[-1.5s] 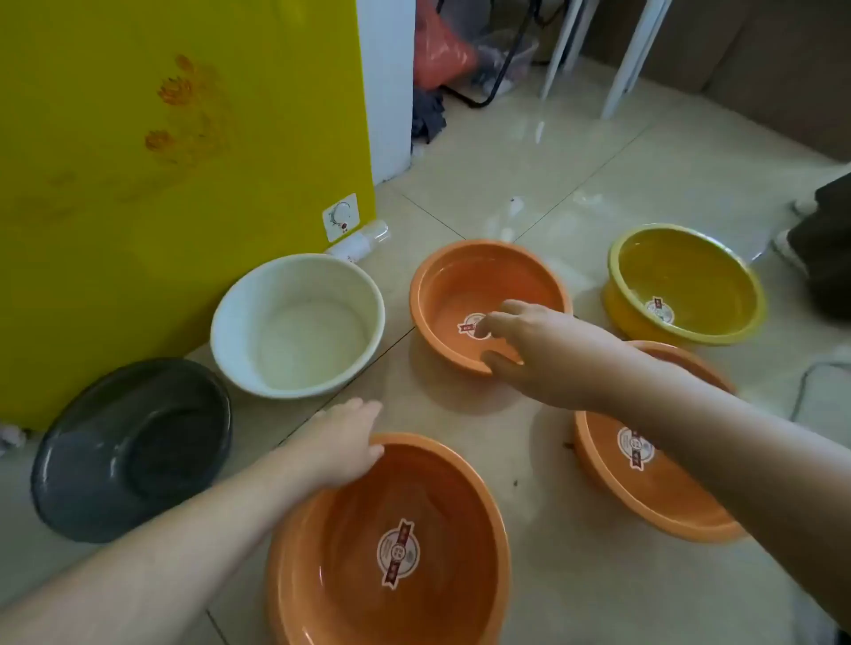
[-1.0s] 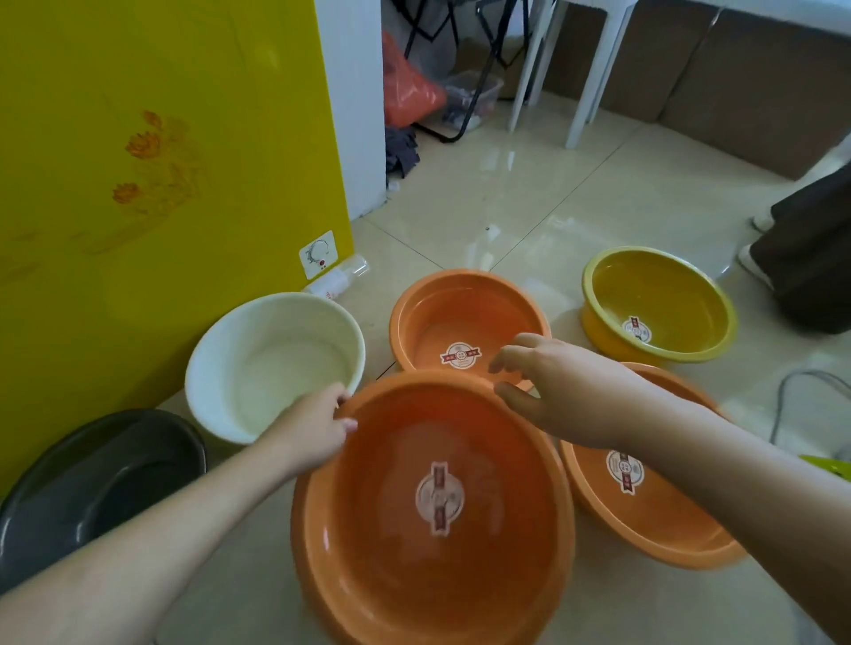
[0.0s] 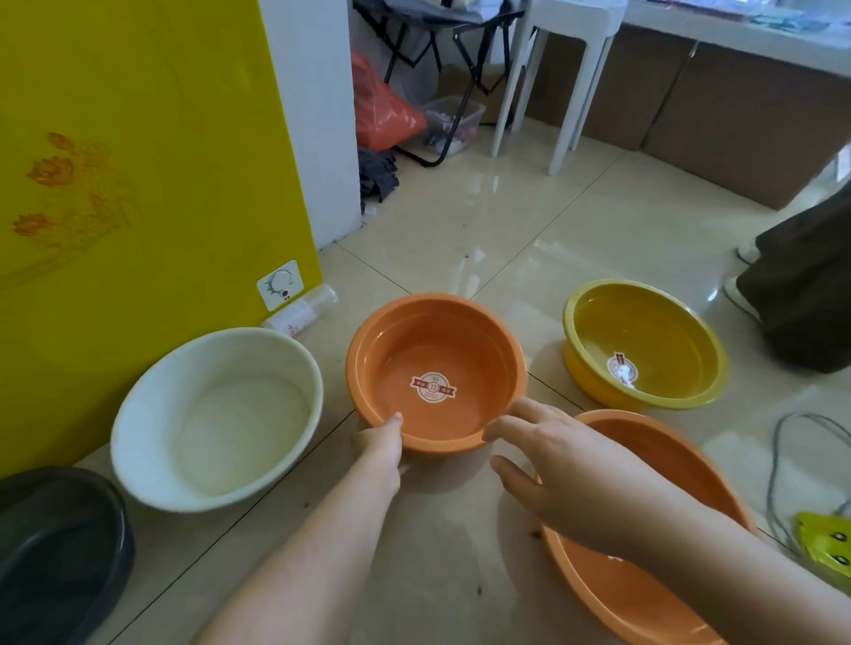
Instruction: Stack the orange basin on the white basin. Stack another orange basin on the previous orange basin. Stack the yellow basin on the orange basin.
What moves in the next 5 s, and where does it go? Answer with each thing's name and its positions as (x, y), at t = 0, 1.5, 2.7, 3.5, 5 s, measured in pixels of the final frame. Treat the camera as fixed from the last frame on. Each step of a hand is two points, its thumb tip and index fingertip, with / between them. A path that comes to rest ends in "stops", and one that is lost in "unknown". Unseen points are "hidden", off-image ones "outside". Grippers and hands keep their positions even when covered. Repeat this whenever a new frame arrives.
orange basin: (436, 372) (210, 418) (403, 493) hidden hidden
orange basin: (645, 539) (645, 539) (640, 485) (395, 478) (378, 579)
yellow basin: (644, 346) (644, 346) (644, 346) (644, 346) (382, 434)
left hand: (400, 417)/(390, 426) (185, 475)/(174, 444) outside/(400, 622) (291, 480)/(287, 485) (277, 499)/(274, 486)
right hand: (482, 452)/(466, 427) (286, 454)/(281, 448) (574, 536)/(581, 514) (347, 622)/(367, 580) (398, 543)/(405, 562)

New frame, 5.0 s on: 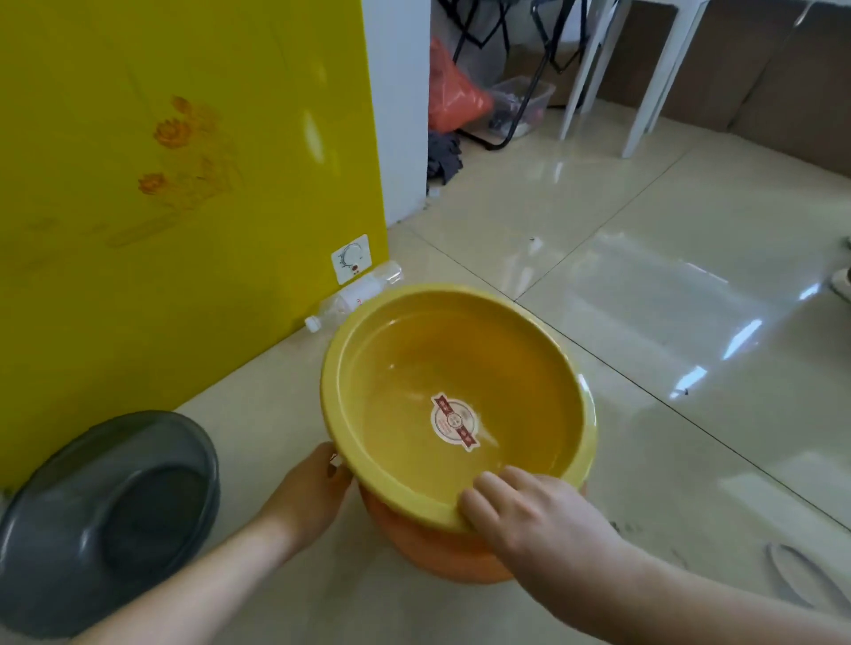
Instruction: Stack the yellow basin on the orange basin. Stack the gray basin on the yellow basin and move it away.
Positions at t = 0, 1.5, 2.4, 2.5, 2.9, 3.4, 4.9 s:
yellow basin: (457, 403) (457, 492) (466, 467) (468, 466) (464, 462) (460, 323) (448, 208)
dark gray basin: (109, 519) (480, 425) (465, 457) (468, 456) (466, 459) (464, 324) (448, 209)
left hand: (356, 456)/(350, 445) (432, 546)/(467, 527) (457, 562)/(442, 536) (455, 541)/(454, 504) (384, 445)/(379, 453) (368, 303)/(358, 317) (410, 220)/(398, 228)
right hand: (487, 503)/(493, 523) (571, 350)/(567, 370) (539, 440)/(563, 421) (540, 447)/(563, 427) (541, 470)/(557, 459) (542, 316)/(551, 315) (482, 190)/(486, 191)

